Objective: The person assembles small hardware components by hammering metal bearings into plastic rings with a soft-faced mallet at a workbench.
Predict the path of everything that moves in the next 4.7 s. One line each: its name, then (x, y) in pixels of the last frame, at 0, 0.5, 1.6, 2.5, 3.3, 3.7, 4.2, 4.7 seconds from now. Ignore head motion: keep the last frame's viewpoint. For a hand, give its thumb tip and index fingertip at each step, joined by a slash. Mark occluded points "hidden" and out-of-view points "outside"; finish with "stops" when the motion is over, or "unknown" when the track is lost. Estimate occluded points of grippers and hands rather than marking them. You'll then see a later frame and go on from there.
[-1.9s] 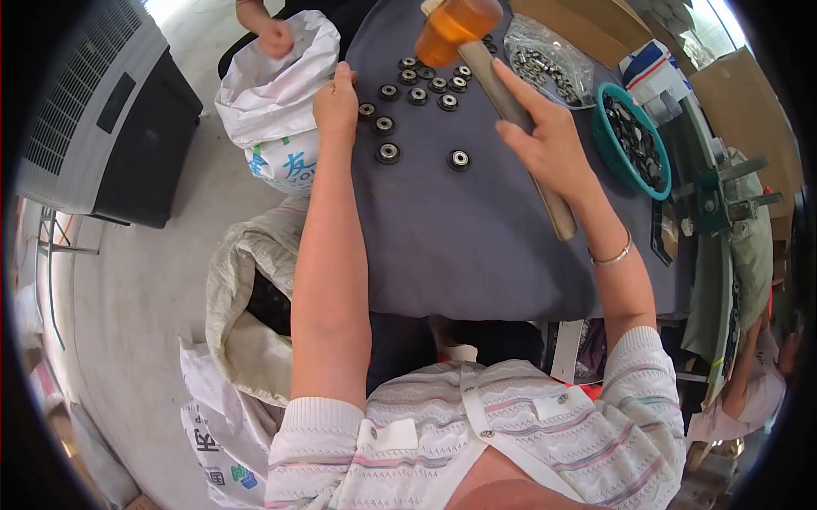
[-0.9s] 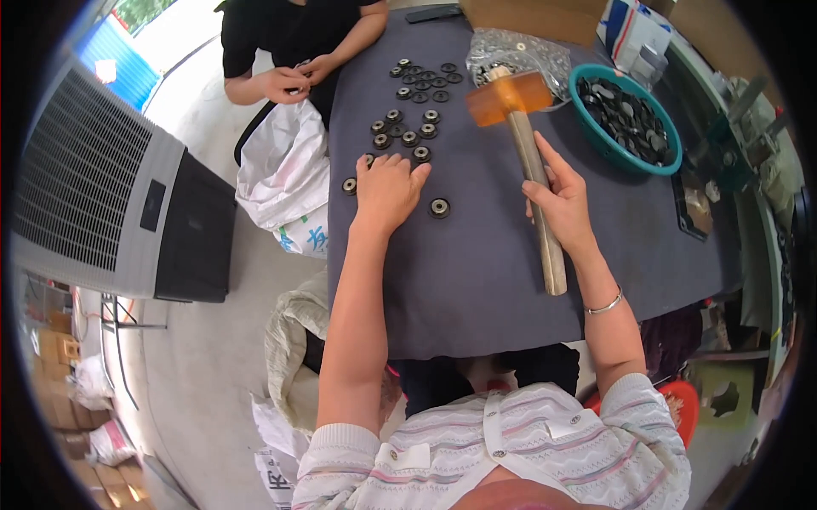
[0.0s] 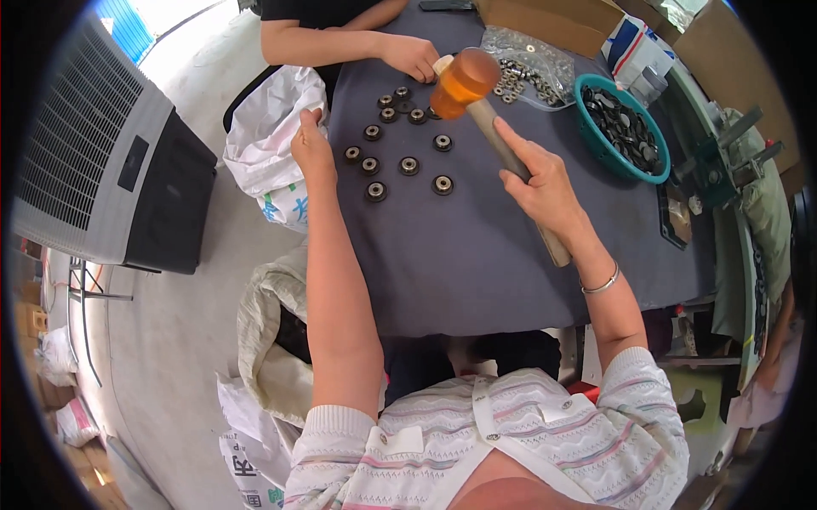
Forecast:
orange-headed mallet with wooden handle: (495, 134) (469, 99) (418, 96) (447, 78) (442, 89) (485, 91) (500, 87) (491, 96)
left hand: (303, 110)/(320, 110) (322, 111)/(340, 116) (323, 111)/(344, 119) (322, 112)/(343, 119) stops
right hand: (508, 177)/(498, 121) (485, 128)/(464, 77) (426, 107)/(403, 69) (449, 100)/(435, 60) (451, 109)/(434, 66) (495, 126)/(477, 78) (505, 116)/(496, 68) (499, 121)/(486, 76)

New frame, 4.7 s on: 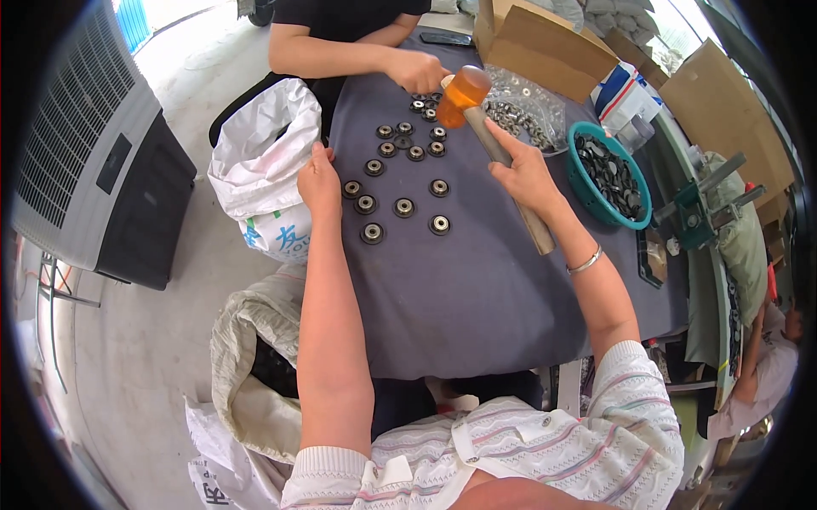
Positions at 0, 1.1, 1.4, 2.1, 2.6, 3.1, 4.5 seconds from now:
orange-headed mallet with wooden handle: (492, 140) (486, 133) (498, 156) (539, 215) (532, 215) (534, 212) hidden
black wheel with metal bearing: (439, 187) (439, 187) (439, 187) (439, 187) (446, 221) (463, 242) (468, 248)
black wheel with metal bearing: (437, 148) (437, 148) (437, 148) hidden hidden (456, 187) (465, 194)
left hand: (315, 143)/(330, 150) (315, 141)/(331, 150) (312, 142)/(328, 149) (460, 152)/(452, 125) (470, 190)/(457, 159) (453, 214)/(441, 178) (374, 159)/(362, 130)
right hand: (498, 166)/(489, 120) (488, 161)/(482, 115) (501, 180)/(499, 135) (540, 229)/(537, 196) (536, 226)/(534, 194) (537, 222)/(532, 190) unknown

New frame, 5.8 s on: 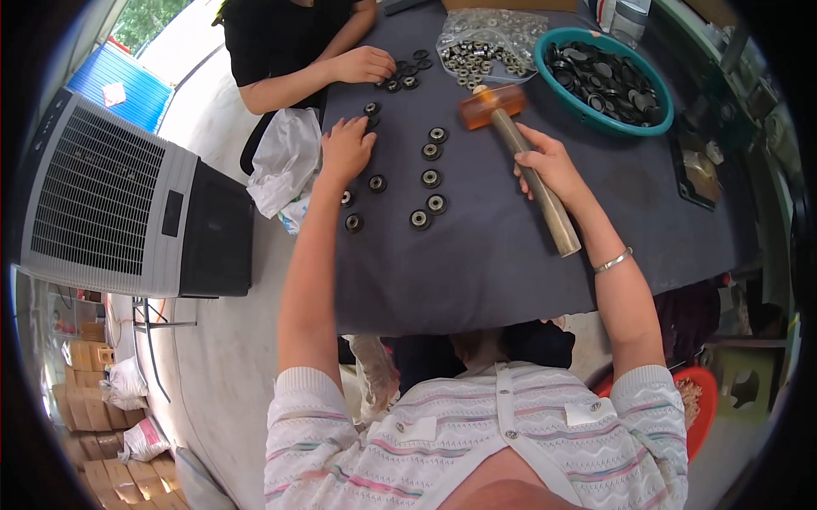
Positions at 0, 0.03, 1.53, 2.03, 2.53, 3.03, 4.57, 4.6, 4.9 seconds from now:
orange-headed mallet with wooden handle: (517, 147) (519, 147) (516, 148) (444, 112) (489, 128) (552, 166) (552, 166) (552, 166) (539, 168)
clear plastic bag of metal bearings: (490, 48) (490, 48) (490, 48) (490, 48) (490, 48) (481, 48) (434, 60) stops
left hand: (372, 135)/(364, 119) (374, 134)/(366, 118) (302, 164)/(316, 161) (302, 158)/(321, 153) (301, 159)/(321, 153) (299, 161)/(320, 156) (304, 157)/(323, 154) stops
right hand: (520, 156)/(516, 124) (520, 157)/(516, 124) (516, 165)/(511, 122) (459, 135)/(433, 95) (493, 153)/(486, 107) (508, 92)/(514, 88) (529, 108)/(545, 102) (542, 121)/(564, 120) (534, 177)/(534, 165)

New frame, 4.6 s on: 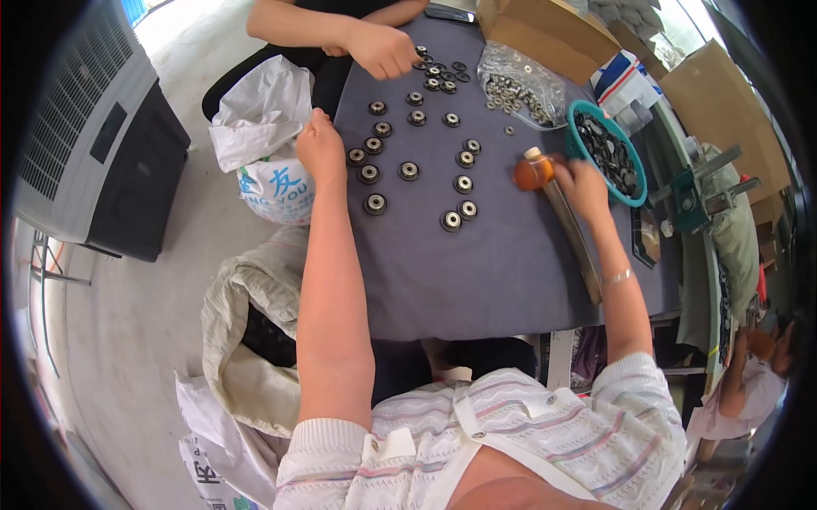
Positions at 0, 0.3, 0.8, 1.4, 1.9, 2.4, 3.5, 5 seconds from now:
orange-headed mallet with wooden handle: (559, 207) (552, 205) (464, 109) (472, 110) (459, 114) (474, 85) (476, 70) (553, 177)
left hand: (314, 112)/(327, 118) (319, 108)/(331, 115) (316, 110)/(330, 116) (317, 110)/(333, 117) (317, 112)/(331, 119) (315, 110)/(330, 118) (326, 110)/(334, 117) (382, 89)/(372, 82)
right hand: (555, 167)/(567, 172) (547, 211)/(544, 201) (467, 123)/(462, 83) (471, 122)/(468, 87) (463, 123)/(458, 84) (472, 89)/(474, 59) (474, 76)/(476, 50) (546, 175)/(544, 151)

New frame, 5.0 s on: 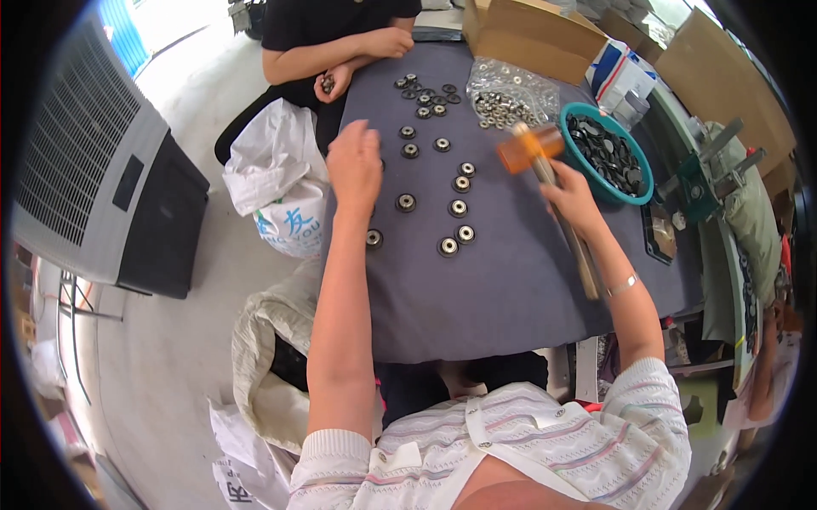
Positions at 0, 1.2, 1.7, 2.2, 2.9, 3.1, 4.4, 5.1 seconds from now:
orange-headed mallet with wooden handle: (549, 189) (586, 239) (583, 236) (482, 110) (496, 134) (548, 185) (438, 111) (411, 107)
black wheel with metal bearing: (467, 168) (482, 195) stops
left hand: (367, 128)/(358, 121) (477, 173)/(464, 150) (418, 139)/(410, 128) (325, 138)/(331, 142) (358, 138)/(352, 129) (373, 140)/(368, 127) (339, 145)/(344, 143) (336, 148)/(344, 146)
right hand: (541, 188)/(537, 164) (580, 239)/(579, 214) (577, 238)/(577, 210) (484, 124)/(480, 85) (493, 144)/(490, 110) (542, 184)/(535, 155) (443, 120)/(435, 95) (414, 115)/(406, 95)

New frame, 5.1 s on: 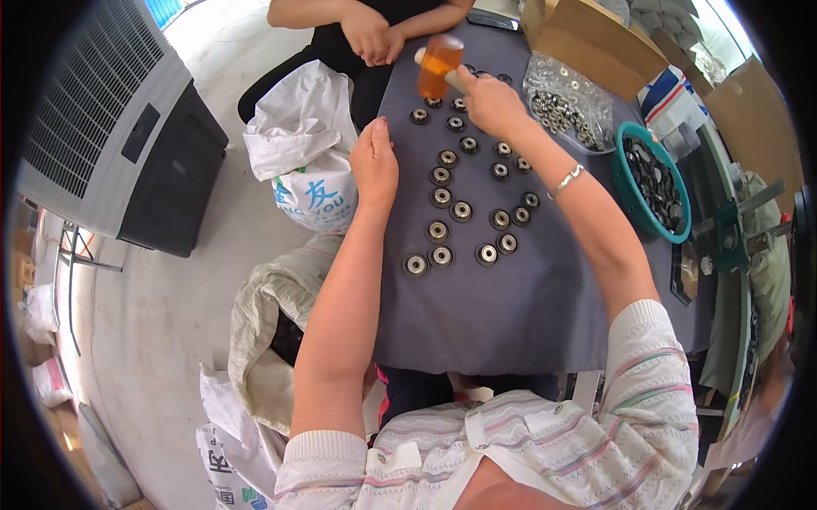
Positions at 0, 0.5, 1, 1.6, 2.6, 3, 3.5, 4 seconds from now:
orange-headed mallet with wooden handle: (467, 89) (470, 99) (497, 70) (493, 84) (551, 127) (615, 271) stops
left hand: (379, 120)/(387, 119) (370, 117)/(380, 115) (373, 115)/(382, 115) (372, 116)/(383, 117) (396, 112)/(394, 108) (461, 111)/(461, 94) (492, 165)/(493, 141) (525, 180)/(524, 152)
right hand: (469, 98)/(463, 76) (471, 107)/(466, 75) (494, 76)/(495, 41) (492, 92)/(491, 56) (543, 132)/(546, 100) (612, 277)/(613, 248) (616, 261)/(614, 238) (615, 262)/(611, 240)

